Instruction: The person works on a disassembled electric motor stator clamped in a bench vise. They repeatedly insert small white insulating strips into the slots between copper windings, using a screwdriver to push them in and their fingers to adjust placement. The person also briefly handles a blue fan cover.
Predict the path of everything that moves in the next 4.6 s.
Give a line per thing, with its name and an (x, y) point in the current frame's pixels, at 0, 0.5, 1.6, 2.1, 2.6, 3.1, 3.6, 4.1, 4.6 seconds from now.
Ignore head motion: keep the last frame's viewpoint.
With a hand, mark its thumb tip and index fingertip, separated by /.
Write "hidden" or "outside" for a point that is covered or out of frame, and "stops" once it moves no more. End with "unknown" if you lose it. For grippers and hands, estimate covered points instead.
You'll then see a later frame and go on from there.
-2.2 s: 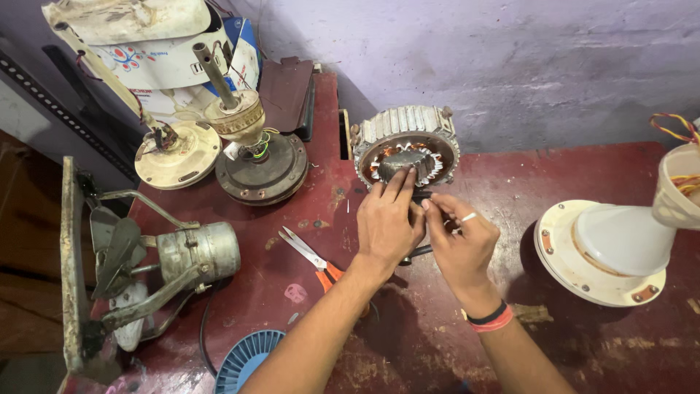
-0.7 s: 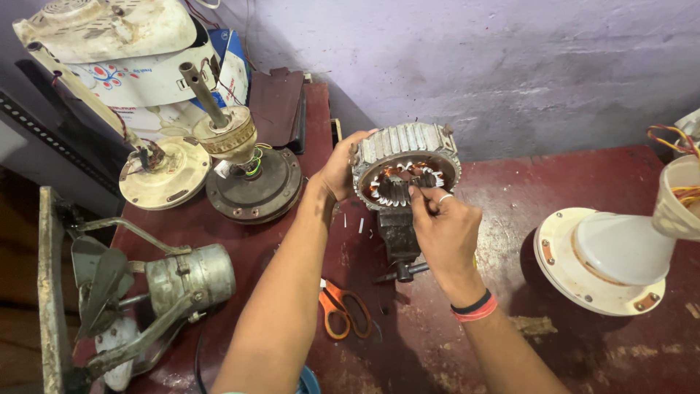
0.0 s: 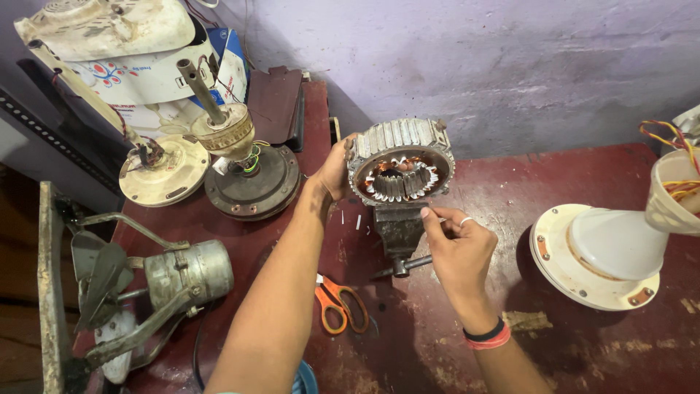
thin copper winding wire: (424, 207) (428, 204) (433, 220) (428, 214) (423, 208) (418, 203) (428, 209) hidden hidden
left hand: (362, 132)/(380, 141) (370, 119)/(398, 137) (381, 121)/(401, 141) (376, 123)/(397, 139) (366, 141)/(382, 153) (372, 147)/(383, 155) (380, 147)/(390, 150) (315, 153)/(319, 147) (429, 234)/(409, 229)
right hand: (428, 209)/(431, 208) (433, 206)/(432, 216) (438, 223)/(436, 235) (417, 199)/(456, 134) (417, 203)/(434, 145) (424, 204)/(435, 200) (432, 209)/(439, 210) (435, 212)/(481, 156) (423, 202)/(419, 160)

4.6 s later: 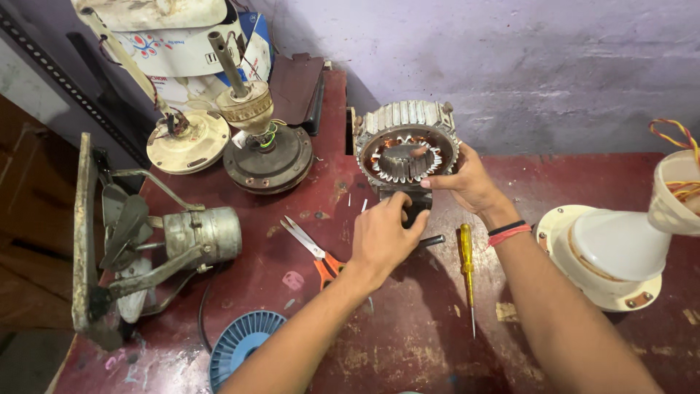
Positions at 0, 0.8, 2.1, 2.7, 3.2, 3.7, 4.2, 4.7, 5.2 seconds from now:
thin copper winding wire: hidden hidden hidden hidden hidden (428, 199) (438, 208) (439, 247) (435, 225)
left hand: (427, 212)/(409, 207) (418, 231)/(409, 229) (432, 264)/(431, 263) (437, 269)/(436, 267) (437, 284)/(427, 277) (418, 220)/(417, 208) (424, 215)/(434, 189) (427, 224)/(439, 191) (429, 222)/(435, 197)
right hand: (425, 184)/(424, 144) (426, 189)/(427, 141) (432, 180)/(427, 140) (421, 185)/(428, 143) (423, 190)/(431, 142) (435, 203)/(446, 198) (441, 211)/(447, 212) (442, 251)/(447, 244) (440, 232)/(441, 224)

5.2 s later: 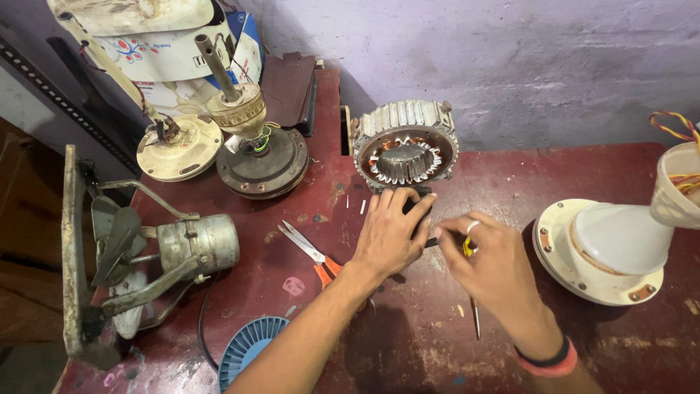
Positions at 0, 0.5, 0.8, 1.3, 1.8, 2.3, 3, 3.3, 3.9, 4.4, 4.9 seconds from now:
thin copper winding wire: (435, 227) (423, 169) (415, 166) (419, 213) (408, 198) (417, 173) (402, 154) (417, 181) (425, 202) (434, 190) (436, 193)
left hand: (429, 222)/(434, 196) (403, 218)/(409, 191) (405, 221)/(414, 189) (407, 217)/(410, 183) (410, 220)/(413, 183) (352, 192)/(353, 180) (377, 107)/(403, 126) (374, 115)/(398, 122) (372, 114)/(396, 121) (377, 103)/(404, 123) (385, 109)/(404, 122)
right hand: (441, 233)/(441, 225) (426, 169)/(432, 165) (418, 167)/(422, 162) (422, 213)/(433, 205) (411, 200)/(415, 196) (420, 178)/(420, 168) (413, 162)/(416, 156) (418, 183)/(425, 178) (430, 206)/(431, 201) (438, 191)/(440, 193) (440, 191)/(442, 194)

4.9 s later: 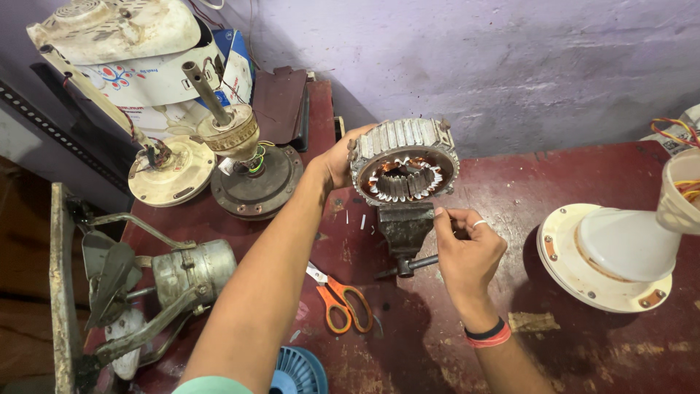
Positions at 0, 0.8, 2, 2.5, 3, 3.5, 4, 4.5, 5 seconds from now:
thin copper winding wire: (437, 208) (427, 193) (426, 195) (431, 200) (432, 201) (429, 204) hidden hidden hidden
left hand: (380, 125)/(400, 136) (381, 130)/(398, 138) (386, 143)/(397, 140) (382, 143)/(392, 145) (384, 146)/(392, 149) (338, 141)/(348, 145) (439, 215)/(424, 229) (448, 228)/(448, 229) (442, 232)/(442, 227)
right hand: (442, 208)/(444, 210) (430, 194)/(433, 197) (429, 197)/(433, 199) (433, 201)/(437, 203) (434, 201)/(438, 207) (432, 207)/(438, 217) (454, 181)/(471, 135) (439, 185)/(436, 145) (432, 194)/(441, 145)

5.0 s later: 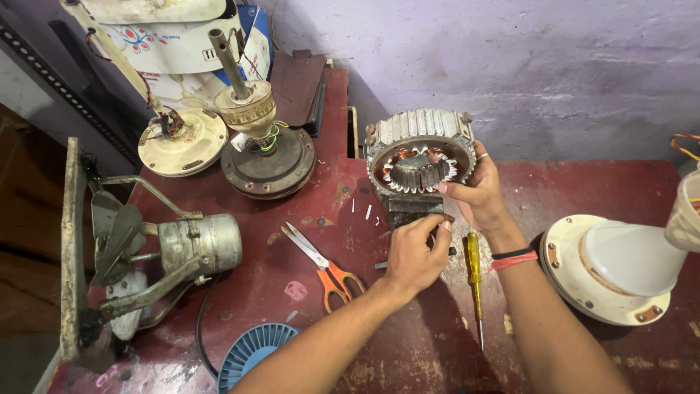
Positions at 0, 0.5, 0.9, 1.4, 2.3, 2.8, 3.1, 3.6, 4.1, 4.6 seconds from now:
left hand: (448, 225)/(447, 220) (442, 220)/(444, 215) (440, 221)/(444, 214) (437, 229)/(445, 221) (438, 231)/(447, 227) (440, 234)/(448, 229) (439, 233)/(447, 229) (439, 233)/(448, 228) (445, 237)/(452, 232) (449, 285)/(452, 280)
right hand: (441, 188)/(454, 140) (441, 189)/(450, 137) (440, 187)/(457, 135) (438, 189)/(449, 138) (434, 192)/(441, 146) (433, 193)/(440, 146) (432, 192)/(438, 147) (433, 193)/(441, 146) (433, 195)/(442, 141) (434, 191)/(439, 149)

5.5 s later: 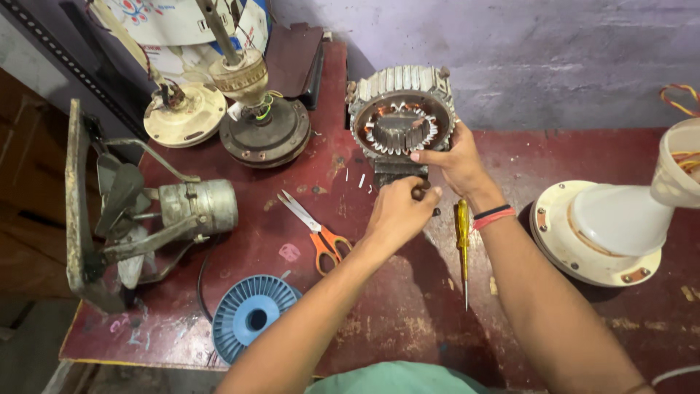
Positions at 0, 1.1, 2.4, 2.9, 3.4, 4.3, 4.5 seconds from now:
thin copper winding wire: hidden (424, 157) (428, 164) (415, 142) (414, 164) (411, 149) (427, 146)
left hand: (438, 191)/(427, 189) (412, 164)/(417, 149) (413, 167)/(407, 155) (397, 179)/(399, 140) (408, 182)/(398, 139) (399, 177)/(401, 148) (398, 176)/(401, 149)
right hand: (413, 157)/(421, 120) (426, 162)/(437, 157) (431, 164)/(439, 163) (418, 140)/(426, 148) (418, 163)/(425, 165) (414, 148)/(419, 156) (435, 147)/(438, 156)

